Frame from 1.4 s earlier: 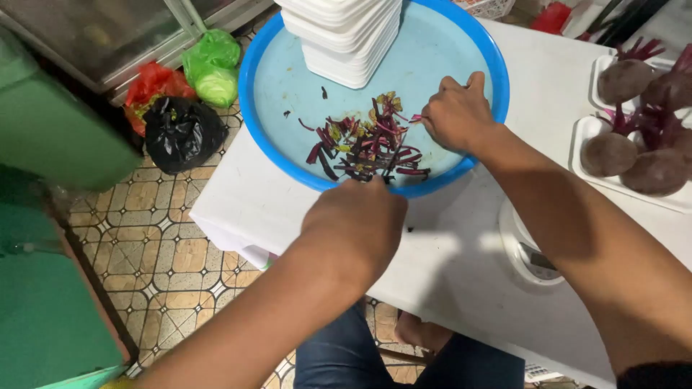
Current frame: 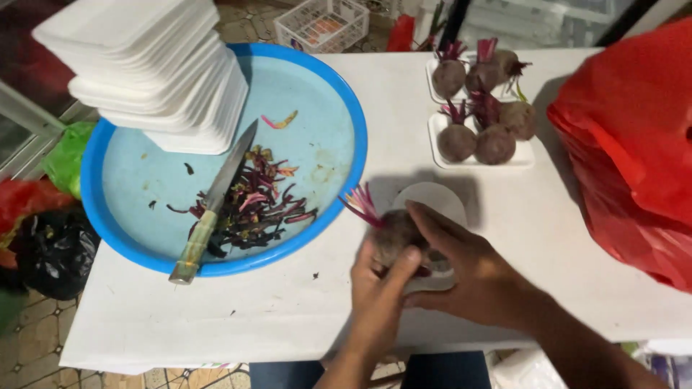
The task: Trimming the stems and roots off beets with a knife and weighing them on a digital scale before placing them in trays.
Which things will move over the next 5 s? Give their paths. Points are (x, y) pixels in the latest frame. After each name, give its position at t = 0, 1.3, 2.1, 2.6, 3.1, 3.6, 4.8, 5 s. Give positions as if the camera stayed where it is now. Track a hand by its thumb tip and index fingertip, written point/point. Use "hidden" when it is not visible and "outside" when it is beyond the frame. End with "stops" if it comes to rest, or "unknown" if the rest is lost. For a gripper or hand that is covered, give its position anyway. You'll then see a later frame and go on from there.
round beet with short pink stems: (397, 238) (268, 299) (272, 300) (424, 208) (423, 215) (422, 201) (424, 207) (424, 207)
white foam tray: (114, 24) (114, 24) (456, 203) (459, 204) stops
left hand: (414, 250)/(401, 223) (276, 323)/(235, 282) (292, 316)/(255, 289) (462, 208)/(405, 206) (458, 235)/(407, 187) (434, 209)/(403, 186) (424, 246)/(385, 203) (422, 245)/(385, 203)
right hand: (409, 304)/(414, 207) outside/(324, 19) (414, 259)/(430, 234) (456, 246)/(452, 239) (458, 245)/(458, 236) (460, 242)/(461, 235) (672, 123)/(684, 93) (671, 128)/(681, 102)

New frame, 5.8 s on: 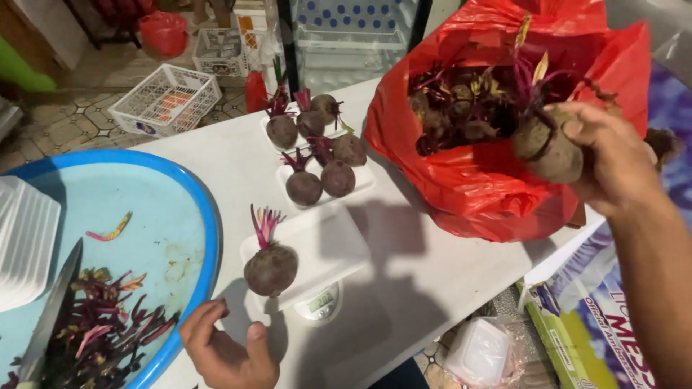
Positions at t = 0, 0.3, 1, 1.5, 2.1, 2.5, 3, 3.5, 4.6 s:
oval beet with thin pink stems: (548, 148) (406, 220) (111, 318) (105, 321) (134, 314) (133, 317) (125, 327) (148, 323) (109, 332)
left hand: (256, 323)/(222, 305) (324, 287)/(320, 276) (68, 341)/(78, 331) (51, 307)/(68, 333) (77, 316)/(80, 311) (79, 322)/(81, 317) (82, 327)/(71, 315) (46, 344)/(42, 334) (28, 346)/(56, 334)
right hand: (566, 133)/(543, 119) (416, 219)/(404, 184) (81, 341)/(98, 289) (104, 331)/(95, 304) (127, 337)/(133, 284) (129, 335)/(146, 282) (117, 346)/(124, 299) (161, 296)/(131, 297) (132, 335)/(119, 291)

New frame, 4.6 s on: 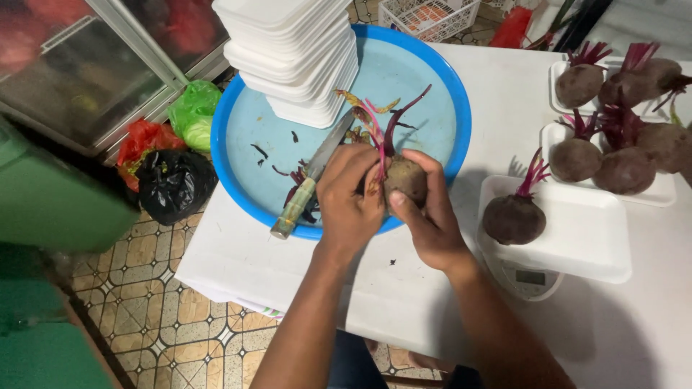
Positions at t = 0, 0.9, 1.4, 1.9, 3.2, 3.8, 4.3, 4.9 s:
oval beet with thin pink stems: (403, 182) (399, 183) (416, 180) (400, 186) (411, 182) (413, 180) (401, 180) (389, 177)
left hand: (383, 158)/(390, 161) (385, 158)/(381, 158) (368, 158)/(369, 156) (336, 156)/(343, 134) (390, 162)/(383, 162) (397, 162)/(397, 155) (376, 166)/(381, 166) (373, 177)/(370, 170)
right hand: (401, 194)/(407, 154) (380, 197)/(397, 161) (393, 192)/(423, 155) (373, 200)/(405, 161) (389, 195)/(422, 155) (406, 180)/(418, 167) (403, 184)/(403, 169) (397, 187)/(388, 172)

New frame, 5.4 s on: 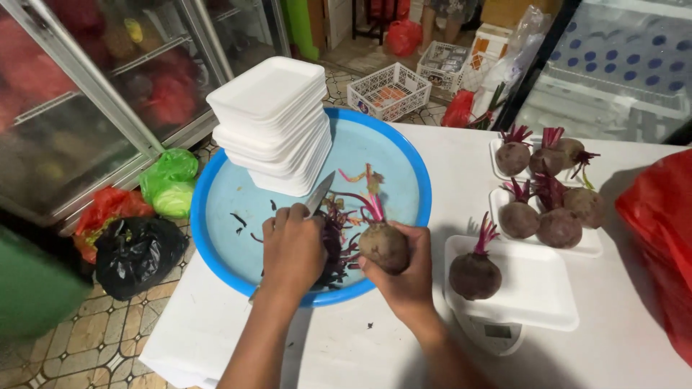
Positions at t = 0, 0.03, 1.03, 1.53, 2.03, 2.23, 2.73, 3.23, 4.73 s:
knife with pale green handle: (314, 202) (314, 202) (314, 202) (314, 202) (286, 235) (263, 238) (262, 301) (248, 307) (241, 301)
oval beet with thin pink stems: (384, 246) (384, 247) (367, 254) (344, 244) (333, 235) (332, 239) (332, 248) (321, 249) (335, 252)
left hand: (317, 241)/(316, 240) (327, 233)/(317, 246) (307, 202)/(309, 197) (292, 206)/(297, 201) (278, 262)/(265, 240) (239, 274)/(239, 255) (250, 366)/(240, 308) (223, 377)/(234, 314) (210, 345)/(229, 307)
right hand: (361, 261)/(392, 232) (363, 260)/(392, 235) (360, 274)/(355, 238) (326, 247)/(325, 237) (319, 233)/(326, 235) (319, 240)/(320, 235) (313, 254)/(326, 254) (320, 246)/(334, 257) (322, 254)/(321, 256)

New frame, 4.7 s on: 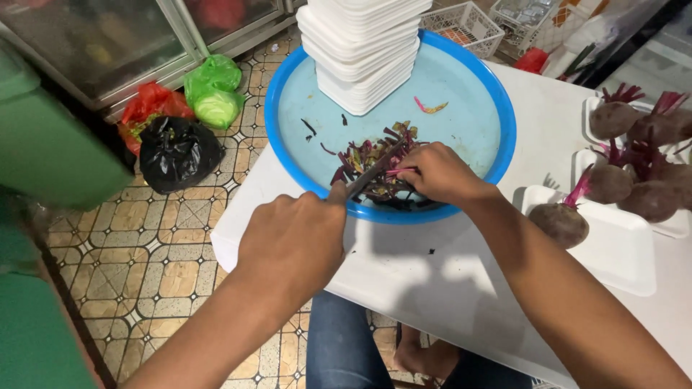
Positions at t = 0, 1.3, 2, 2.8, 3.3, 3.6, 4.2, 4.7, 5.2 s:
knife with pale green handle: (357, 186) (344, 176) (367, 198) (367, 208) (362, 146) (373, 141) stops
oval beet with thin pink stems: (412, 174) (416, 163) (412, 166) (416, 162) (436, 171) (444, 163) (681, 235) (637, 234) (608, 243)
left hand: (316, 223)/(330, 194) (295, 232)/(321, 186) (348, 239)/(345, 217) (339, 255)/(349, 234) (335, 177)/(352, 153) (415, 155)/(395, 126) (546, 162)/(543, 130) (566, 254)/(547, 194) (580, 253)/(558, 196)
right hand: (399, 173)/(396, 175) (404, 159)/(418, 170) (408, 168)/(417, 175) (412, 158)/(420, 168) (420, 181)/(428, 155) (427, 184)/(443, 147) (653, 235)/outside (608, 232)/(645, 219) (597, 257)/(641, 225)

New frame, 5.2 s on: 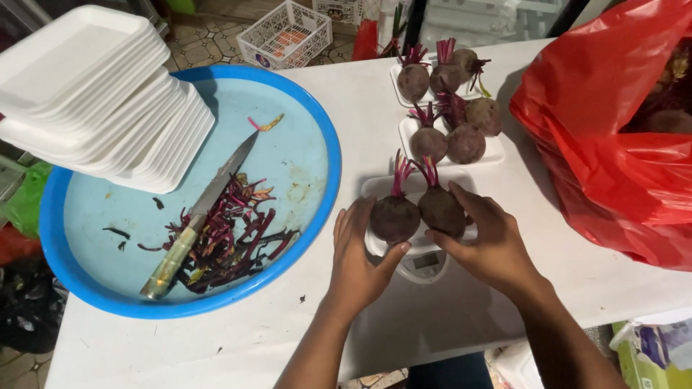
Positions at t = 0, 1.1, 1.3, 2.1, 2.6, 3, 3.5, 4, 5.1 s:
beet with thick dark stems: hidden hidden hidden outside (569, 241) (309, 297) (253, 269) (283, 225) (270, 269)
left hand: (411, 244)/(374, 197) (376, 269)/(362, 223) (355, 250)/(360, 265) (348, 245)/(333, 227) (386, 267)/(389, 246) (272, 263)/(254, 238) (223, 248)/(217, 233) (192, 233)/(184, 223) (197, 214)/(180, 168)
right hand: (430, 235)/(453, 186) outside outside outside (609, 208)/(519, 198) (317, 250)/(303, 228) (251, 229)/(231, 228) (280, 194)/(275, 200) (263, 290)/(259, 248)

